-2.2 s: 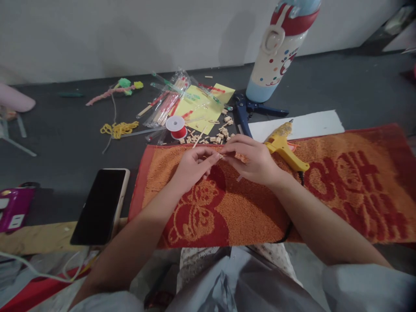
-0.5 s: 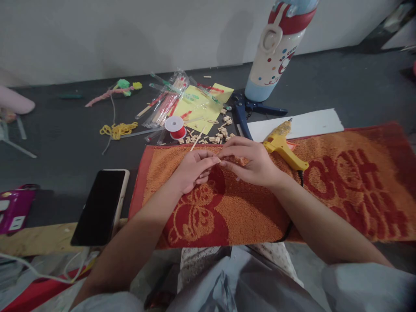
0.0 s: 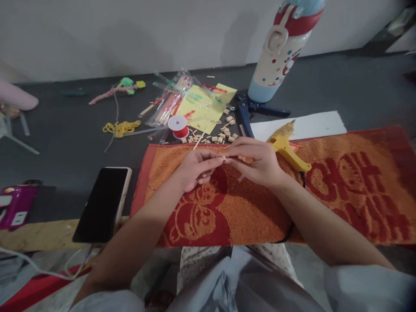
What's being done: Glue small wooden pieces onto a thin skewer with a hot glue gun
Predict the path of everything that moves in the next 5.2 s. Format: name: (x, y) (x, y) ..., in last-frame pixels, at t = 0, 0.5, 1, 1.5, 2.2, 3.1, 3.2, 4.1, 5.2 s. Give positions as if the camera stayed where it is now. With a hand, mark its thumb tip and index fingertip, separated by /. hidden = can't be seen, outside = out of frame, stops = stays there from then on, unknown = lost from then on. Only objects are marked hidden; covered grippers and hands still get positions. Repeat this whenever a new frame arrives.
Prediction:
yellow hot glue gun: (283, 143) (283, 143) (283, 143) (283, 143) (283, 143) (295, 117) (288, 113) (254, 142) (253, 141)
small glued wooden assembly: (224, 158) (224, 158) (224, 158) (224, 157) (219, 152) (214, 145) (210, 143) (201, 140) (200, 139)
left hand: (228, 162)/(221, 163) (229, 161)/(222, 162) (228, 159)/(220, 162) (227, 159)/(220, 160) (224, 152)/(215, 156) (215, 145)/(211, 151) (209, 143)/(210, 150) (202, 139)/(201, 149) (203, 139)/(198, 148)
right hand: (225, 160)/(221, 160) (224, 161)/(221, 161) (228, 159)/(219, 160) (228, 159)/(219, 158) (282, 147)/(294, 138) (297, 124)/(281, 136) (288, 125)/(273, 137) (254, 151)/(244, 167) (255, 150)/(247, 167)

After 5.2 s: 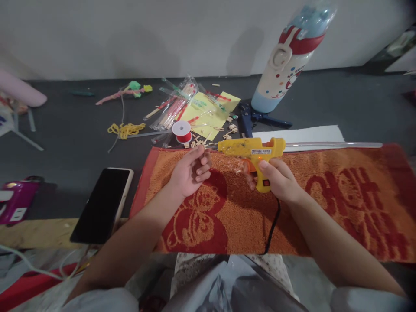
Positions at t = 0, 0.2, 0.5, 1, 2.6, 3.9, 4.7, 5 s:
yellow hot glue gun: (256, 153) (257, 152) (257, 153) (257, 154) (280, 151) hidden hidden hidden
small glued wooden assembly: (204, 146) (206, 147) (206, 146) (205, 147) (217, 155) (232, 175) stops
left hand: (206, 147)/(201, 155) (207, 147)/(201, 155) (208, 147)/(201, 154) (207, 147)/(200, 155) (219, 155)/(213, 160) (236, 177)/(228, 178) stops
right hand: (257, 161)/(248, 176) (259, 163)/(251, 177) (258, 162)/(250, 177) (258, 163)/(248, 177) (279, 157)/(288, 148) (207, 140)/(208, 142) (207, 143)/(211, 146) (210, 142)/(210, 144)

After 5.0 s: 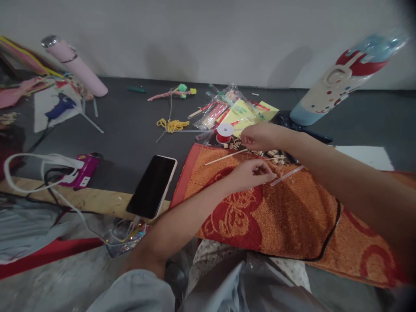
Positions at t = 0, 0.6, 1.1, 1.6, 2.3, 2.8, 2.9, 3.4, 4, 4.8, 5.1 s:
small glued wooden assembly: (275, 175) (274, 169) (272, 164) (263, 151) (247, 139) (248, 138) (248, 139) (253, 143) (255, 143) stops
left hand: (280, 177)/(271, 178) (278, 170)/(268, 172) (275, 165)/(265, 167) (266, 151)/(256, 157) (248, 138)/(242, 143) (250, 138)/(244, 143) (250, 139)/(244, 144) (250, 142)/(246, 147) (258, 140)/(248, 147) (259, 144)/(249, 148) (260, 143)/(248, 148)
right hand: (249, 144)/(248, 146) (272, 148)/(264, 148) (273, 158)/(267, 156) (270, 151)/(263, 152) (264, 140)/(254, 145) (266, 140)/(257, 142) (266, 141)/(258, 144) (263, 143)/(261, 140) (265, 142)/(261, 142) (266, 139)/(262, 147) (266, 139)/(261, 146)

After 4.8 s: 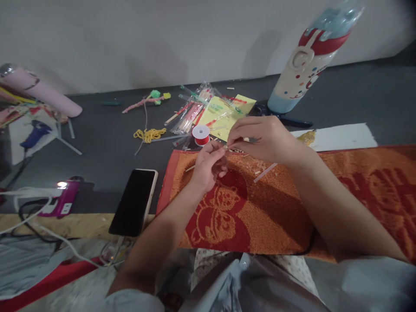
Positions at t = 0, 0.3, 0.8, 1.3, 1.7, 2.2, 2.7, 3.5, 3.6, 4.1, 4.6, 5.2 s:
left hand: (227, 148)/(221, 152) (227, 146)/(220, 151) (226, 145)/(221, 148) (226, 145)/(222, 148) (226, 144)/(221, 149) (228, 147)/(224, 152) (222, 145)/(221, 148) (219, 142)/(217, 146) (221, 144)/(217, 147) (225, 145)/(220, 151) (226, 144)/(222, 150) (221, 147)/(216, 146)
right hand: (233, 141)/(231, 150) (233, 141)/(230, 149) (230, 144)/(228, 146) (230, 145)/(227, 147) (228, 145)/(226, 144) (233, 145)/(229, 150) (251, 128)/(248, 137) (245, 138)/(240, 134) (237, 142)/(229, 139) (230, 141)/(221, 146) (231, 142)/(223, 146) (226, 145)/(225, 146)

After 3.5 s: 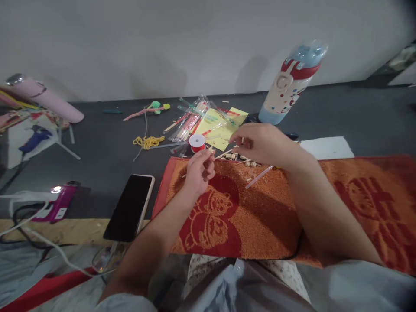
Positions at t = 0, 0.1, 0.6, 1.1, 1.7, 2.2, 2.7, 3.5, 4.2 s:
right hand: (237, 148)/(232, 145) (230, 151)/(223, 148) (223, 150)/(216, 154) (224, 151)/(217, 154) (219, 154)/(218, 155) (221, 153)/(220, 158) (221, 154)/(221, 156) (219, 157)/(220, 157) (220, 154)/(220, 157)

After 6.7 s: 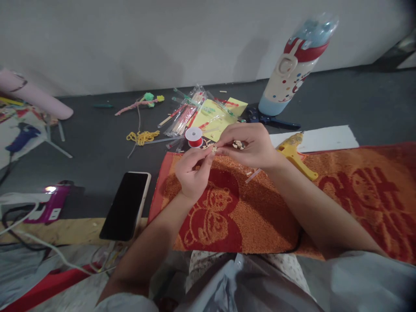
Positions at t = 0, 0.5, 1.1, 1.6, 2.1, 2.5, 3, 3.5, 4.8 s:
yellow hot glue gun: (291, 148) (291, 148) (291, 148) (291, 148) (291, 148) (291, 148) (292, 152) (339, 144) (266, 153)
small glued wooden assembly: (214, 148) (214, 148) (214, 147) (214, 146) (219, 150) (225, 156) (229, 156) (226, 155) (222, 153)
left hand: (214, 154)/(215, 151) (212, 153)/(213, 146) (212, 153)/(210, 151) (217, 150)/(211, 149) (225, 151)/(220, 158) (230, 155)/(223, 160) (233, 156)/(225, 160) (231, 154)/(223, 158) (222, 153)/(221, 152)
right hand: (218, 147)/(219, 152) (218, 147)/(219, 151) (216, 149)/(216, 150) (219, 147)/(218, 149) (226, 151)/(221, 154) (290, 156)/(291, 162) (285, 161)/(297, 155) (334, 142)/(315, 151) (270, 160)/(264, 173)

